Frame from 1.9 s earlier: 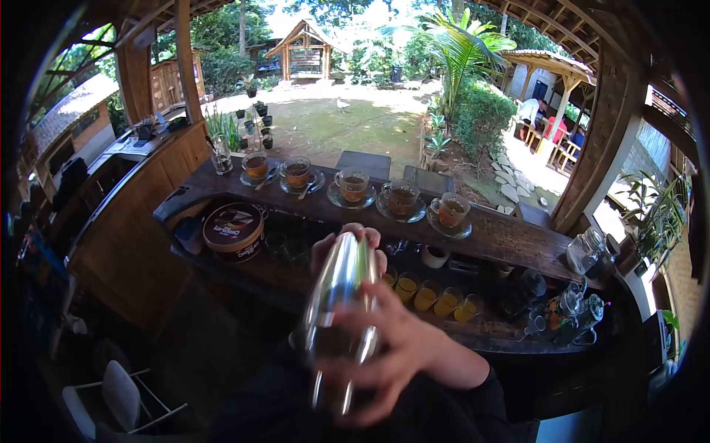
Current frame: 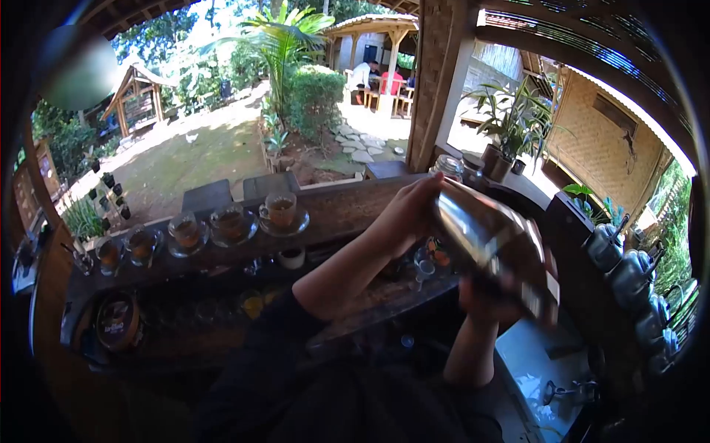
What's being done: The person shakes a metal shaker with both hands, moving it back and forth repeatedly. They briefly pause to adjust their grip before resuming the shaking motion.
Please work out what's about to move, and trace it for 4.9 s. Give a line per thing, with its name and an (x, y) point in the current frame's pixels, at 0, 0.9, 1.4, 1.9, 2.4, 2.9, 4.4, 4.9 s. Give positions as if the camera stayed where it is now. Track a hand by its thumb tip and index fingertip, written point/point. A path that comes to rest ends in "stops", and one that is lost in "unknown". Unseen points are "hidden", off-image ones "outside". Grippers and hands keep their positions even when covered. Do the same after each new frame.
stainless steel cocktail shaker: (496, 244) (566, 244) (570, 245) (582, 284) (583, 305) (563, 319) (142, 425) (155, 384)
left hand: (437, 178)/(457, 189) (531, 195)/(535, 193) (523, 205)/(529, 208) (544, 220)/(552, 216) (566, 231)/(572, 229) (548, 230)/(561, 237) (111, 362)/(115, 344) (152, 357)/(157, 341)
right hand: (466, 304)/(541, 264) (540, 263)/(604, 278) (591, 289)/(615, 259) (583, 297)/(618, 264) (561, 326)/(616, 306) (541, 374)/(589, 323) outside (202, 438)/outside

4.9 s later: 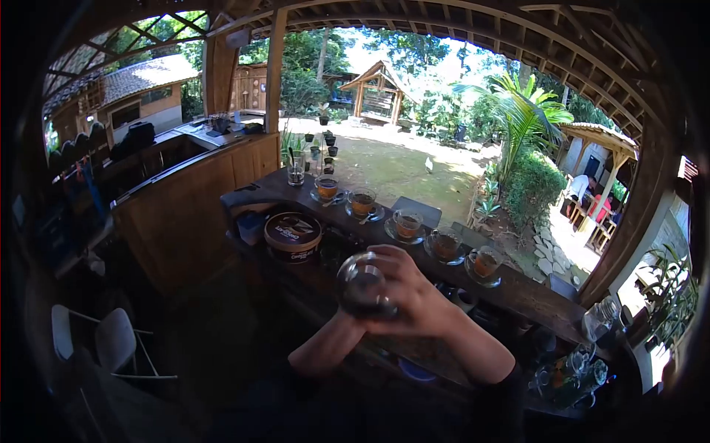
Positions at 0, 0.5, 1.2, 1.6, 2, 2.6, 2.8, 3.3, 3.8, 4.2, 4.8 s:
stainless steel cocktail shaker: (366, 286) (473, 321) (480, 419) (477, 393) (422, 331) (409, 332) (410, 335) (451, 309) (497, 327) (502, 336) (502, 397)
left hand: (358, 272)/(379, 267) (436, 312)/(458, 301) (447, 347)/(475, 342) (446, 320)/(476, 316) (406, 271)/(430, 269) (402, 275)/(427, 276) (406, 277)/(436, 279) (426, 273)/(448, 271) (475, 290)/(498, 295) (473, 318)/(492, 314) (476, 321)/(497, 318)
right hand: (376, 339)/(365, 320) (471, 385)/(483, 385) outside (487, 434)/outside (436, 370)/(446, 375) (427, 371)/(433, 381) (421, 366)/(419, 360) (461, 354)/(479, 337) (501, 369)/(529, 359) (516, 377)/(545, 362) (516, 440)/outside

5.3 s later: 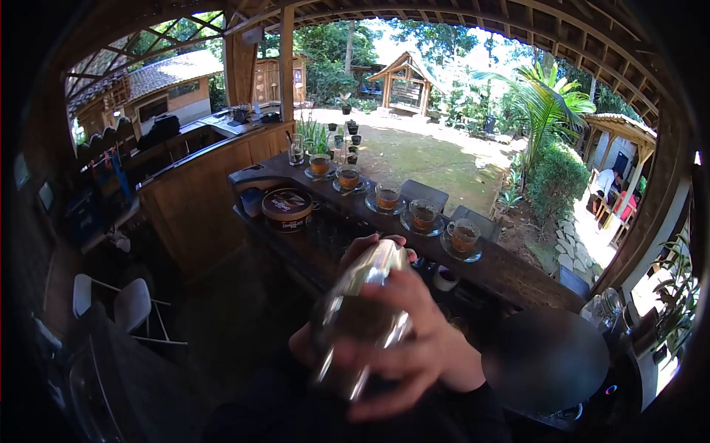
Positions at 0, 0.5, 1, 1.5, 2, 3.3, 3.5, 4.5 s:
stainless steel cocktail shaker: (362, 319) (311, 291) (300, 269) (333, 272) (383, 269) (406, 279) (362, 318) (308, 247)
left hand: (366, 240)/(395, 245) (322, 225)/(350, 230) (317, 216)/(343, 216) (342, 234)/(366, 239) (376, 247)/(402, 252) (382, 272)/(406, 268) (367, 251)/(395, 253) (327, 197)/(349, 197)
right hand: (353, 363)/(355, 387) (306, 338)/(290, 343) (291, 309)/(269, 319) (322, 308)/(316, 277) (367, 308)/(384, 277) (393, 314)/(415, 282) (356, 375)/(349, 378) (290, 288)/(269, 284)

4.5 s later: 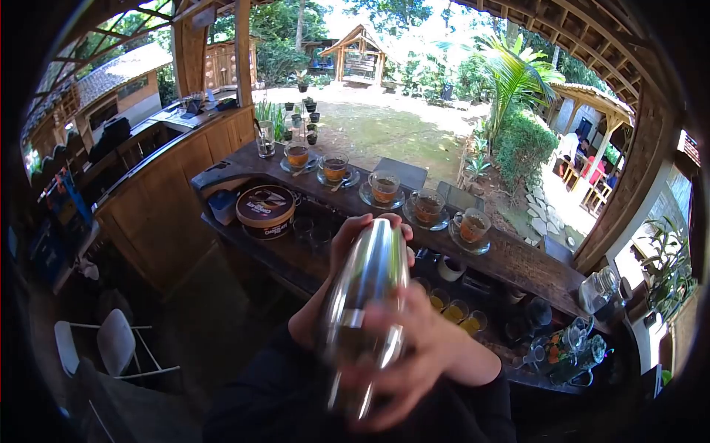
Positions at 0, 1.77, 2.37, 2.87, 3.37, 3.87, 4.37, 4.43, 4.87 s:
stainless steel cocktail shaker: (368, 310) (425, 411) (370, 331) (368, 280) (395, 277) (405, 309) (394, 321) (393, 385) (376, 340)
left hand: (360, 221)/(394, 221) (373, 310)/(415, 304) (344, 265)/(373, 263) (335, 256)/(360, 251) (363, 270)/(380, 261) (370, 297)/(389, 288) (365, 296)/(389, 288) (362, 288)/(393, 287) (342, 279)/(369, 279)
right hand: (363, 372)/(360, 397) outside (388, 382)/(406, 383) (380, 338)/(403, 311) (392, 329)/(406, 290) (411, 371)/(426, 342) (408, 385)/(435, 344) (414, 441)/outside (386, 390)/(406, 398)

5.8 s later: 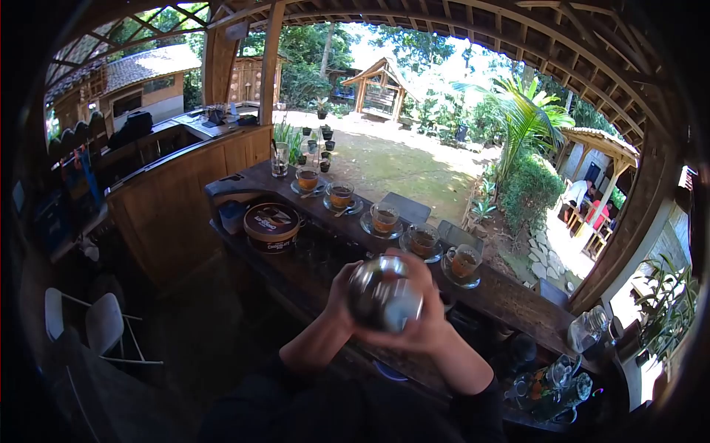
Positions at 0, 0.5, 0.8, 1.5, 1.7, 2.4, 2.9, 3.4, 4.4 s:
stainless steel cocktail shaker: (384, 295) (383, 371) (424, 304) (400, 436) (352, 417) (324, 336) (324, 327) (377, 301) (427, 393)
left hand: (357, 264)/(382, 264) (359, 290)/(388, 291) (386, 300)/(407, 294) (366, 309)/(397, 314) (340, 298)/(366, 301) (324, 248)/(343, 256) (312, 237)/(339, 244) (347, 266)/(373, 264) (396, 344)/(427, 345)
right hand: (368, 340)/(404, 303) (394, 424)/(407, 418) (413, 364)/(453, 317) outside outside (328, 401)/(314, 424) (336, 401)/(317, 407) (365, 354)/(373, 321) (425, 439)/outside

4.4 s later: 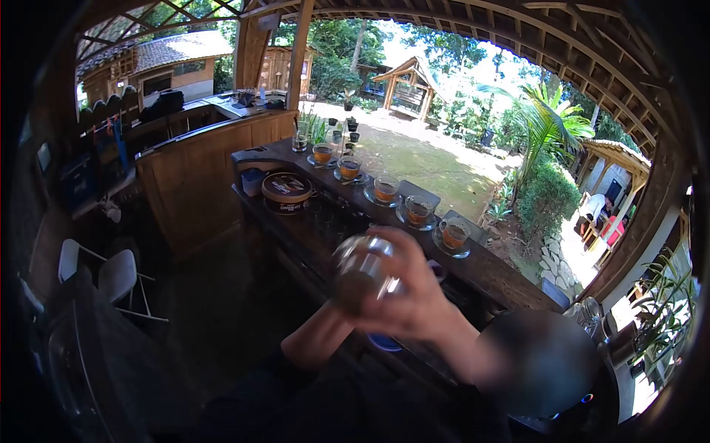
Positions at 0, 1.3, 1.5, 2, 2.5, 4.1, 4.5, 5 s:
stainless steel cocktail shaker: (365, 275) (352, 212) (293, 247) (304, 216) (350, 205) (390, 334) (389, 306) (339, 245)
left hand: (354, 245)/(374, 241) (332, 214)/(353, 214) (311, 192)/(327, 200) (321, 177)/(341, 183) (341, 186)/(360, 190) (388, 261)/(414, 274) (384, 248)/(405, 260) (344, 195)/(367, 205)
right hand: (358, 320)/(366, 297) (321, 249)/(352, 199) (287, 292)/(268, 285) (290, 252)/(281, 247) (327, 225)/(348, 200) (389, 375)/(407, 394) (394, 360)/(405, 362) (337, 288)/(338, 287)

